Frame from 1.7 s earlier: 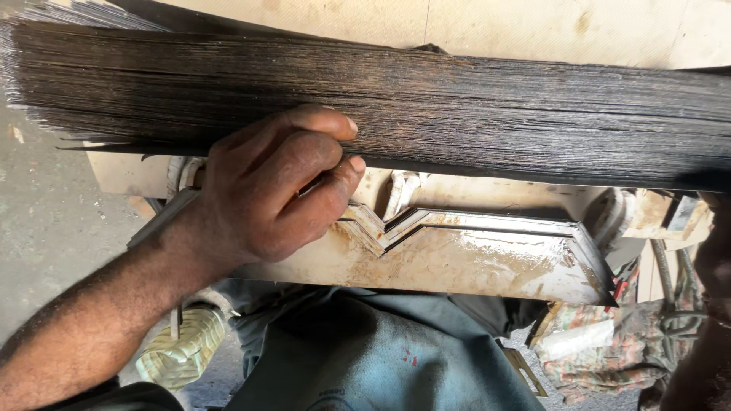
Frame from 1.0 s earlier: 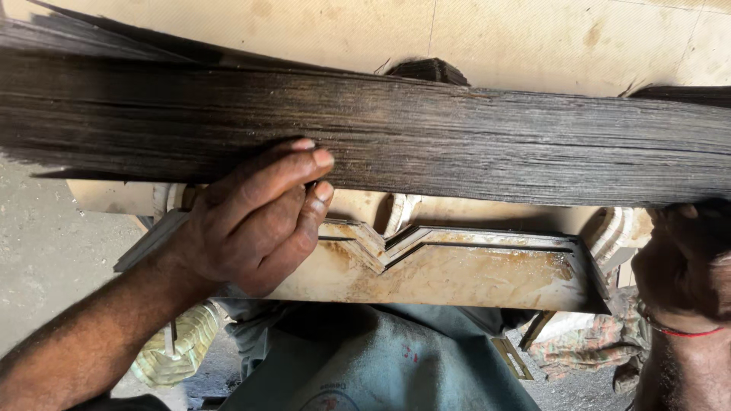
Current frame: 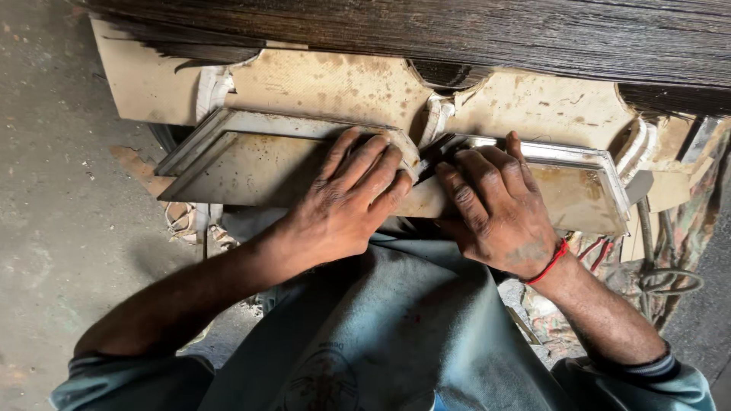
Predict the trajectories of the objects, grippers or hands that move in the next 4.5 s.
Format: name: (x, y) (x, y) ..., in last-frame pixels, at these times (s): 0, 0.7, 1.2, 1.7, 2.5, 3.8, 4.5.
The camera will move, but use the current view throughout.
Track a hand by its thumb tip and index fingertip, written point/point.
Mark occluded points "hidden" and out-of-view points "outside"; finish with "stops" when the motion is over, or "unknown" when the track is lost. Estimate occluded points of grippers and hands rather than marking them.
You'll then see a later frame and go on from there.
thin notched steel lamination sheet: (413, 201) (415, 199) (362, 112) (272, 93) (284, 64) (219, 45) (387, 73)
left hand: (381, 207)/(404, 173) (315, 217)/(328, 198) (180, 132)/(176, 118) (182, 127)/(146, 94) (228, 152)/(103, 52) (188, 107)/(118, 44) (75, 38)/(104, 22)
right hand: (447, 223)/(440, 163) (518, 239)/(492, 195) (522, 129)/(513, 110) (352, 119)/(326, 82) (323, 75)/(301, 36) (251, 51)/(212, 5) (535, 117)/(562, 106)

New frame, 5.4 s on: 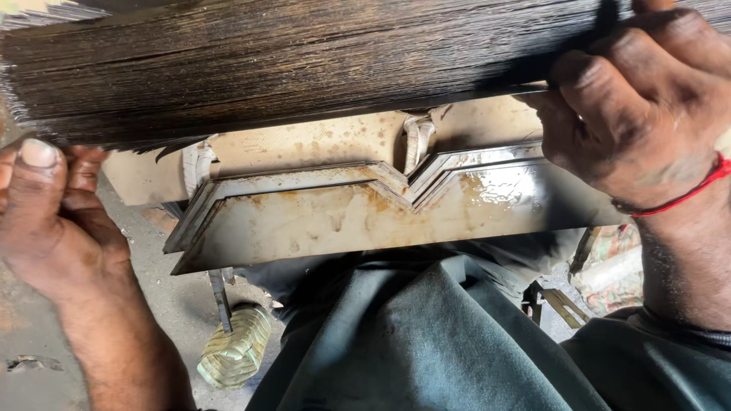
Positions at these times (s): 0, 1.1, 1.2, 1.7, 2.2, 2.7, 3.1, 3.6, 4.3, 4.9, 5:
thin notched steel lamination sheet: (394, 111) (449, 105) (424, 124) (416, 141) (416, 140) (444, 111) (437, 103) (398, 103) hidden hidden hidden
left hand: (53, 160)/(46, 140) (402, 87)/(400, 101) (405, 89)/(402, 102) (419, 104)/(405, 111) (420, 111)/(411, 107) (420, 110)/(417, 100) (396, 107)/(399, 88) (169, 132)/(150, 156) (228, 133)/(213, 155) (241, 134)/(224, 152) (245, 129)/(227, 146)

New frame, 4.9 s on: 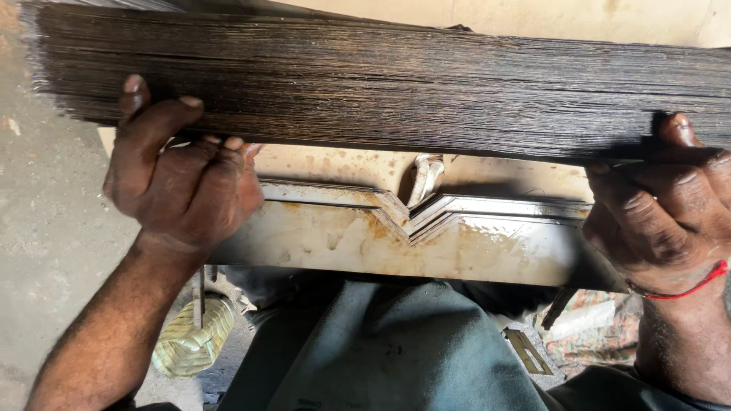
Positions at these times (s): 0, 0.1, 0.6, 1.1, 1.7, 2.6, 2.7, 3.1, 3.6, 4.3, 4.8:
thin notched steel lamination sheet: (409, 259) (409, 259) (409, 259) (409, 259) (410, 255) (446, 197) (461, 193) (548, 179) (450, 181) (680, 173) (693, 171)
left hand: (258, 138)/(237, 153) (262, 135)/(241, 148) (275, 137)/(248, 147) (269, 127)/(252, 125) (260, 126)/(243, 107) (293, 182)/(325, 158) (381, 175)/(399, 158) (552, 191)/(558, 189) (491, 217)/(498, 204) (654, 171)/(653, 153) (671, 161)/(671, 151)
right hand: (617, 172)/(596, 172) (604, 177)/(594, 170) (597, 164)/(587, 157) unknown

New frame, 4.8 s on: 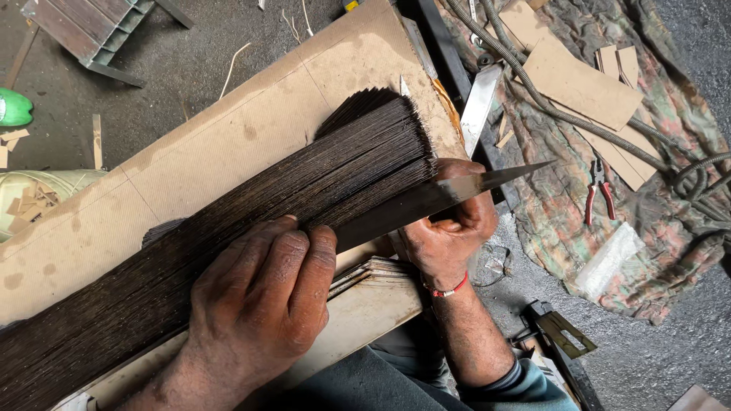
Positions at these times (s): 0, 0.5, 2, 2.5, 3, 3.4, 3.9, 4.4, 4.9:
thin notched steel lamination sheet: (340, 237) (352, 227) (207, 317) (162, 347) (165, 353) (196, 341) (195, 344) (210, 346) (177, 349)
left hand: (316, 243)/(319, 231) (334, 235)/(326, 223) (131, 357)/(125, 380) (129, 344)/(136, 347) (144, 349)/(146, 358) (138, 347)/(138, 359) (147, 346)/(149, 356) (154, 355)/(155, 359) (139, 359)/(143, 356)
right hand: (410, 197)/(439, 182) (414, 191)/(432, 176) (485, 182)/(481, 166) unknown

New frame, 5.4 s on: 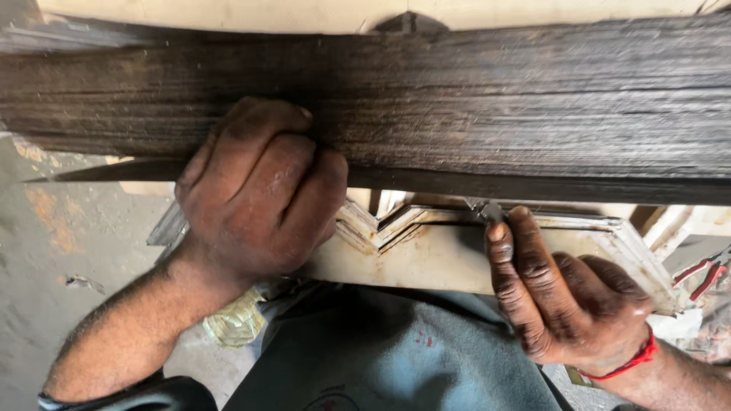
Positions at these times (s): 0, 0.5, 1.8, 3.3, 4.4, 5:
thin notched steel lamination sheet: (377, 179) (371, 177) (382, 165) hidden hidden hidden
small metal knife: (491, 213) (492, 211) hidden (659, 260) (596, 234) (603, 251)
left hand: (327, 149)/(330, 157) (340, 145)/(336, 154) (348, 143)/(349, 154) (287, 156)/(282, 160) (258, 162)/(253, 145) (248, 157)/(233, 137)
right hand: (534, 251)/(501, 223) (518, 256)/(502, 221) (674, 309)/(684, 290) (711, 180)/(717, 159) (679, 165)/(708, 155) (689, 198)/(722, 189)

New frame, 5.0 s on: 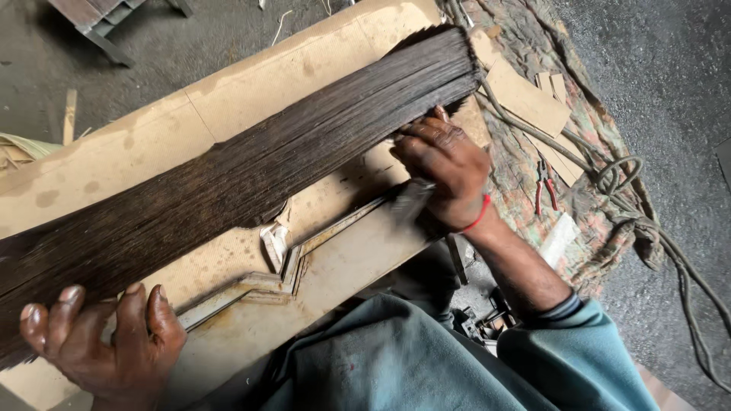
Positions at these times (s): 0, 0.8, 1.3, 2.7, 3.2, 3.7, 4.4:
thin notched steel lamination sheet: (303, 313) (303, 313) (314, 307) (108, 306) (79, 326) (63, 335) (35, 347)
small metal knife: (411, 202) (444, 142) (444, 142) hidden hidden hidden hidden
left hand: (158, 303)/(136, 296) (277, 326)/(254, 294) (293, 322)/(293, 277) (100, 364)/outside (121, 371)/outside (108, 364)/outside (101, 358)/(6, 351)
right hand: (420, 152)/(416, 140) (384, 269)/(371, 232) (354, 301)/(309, 264) (169, 281)/(144, 269) (156, 309)/(112, 293) (144, 309)/(100, 301) (119, 312)/(68, 309)

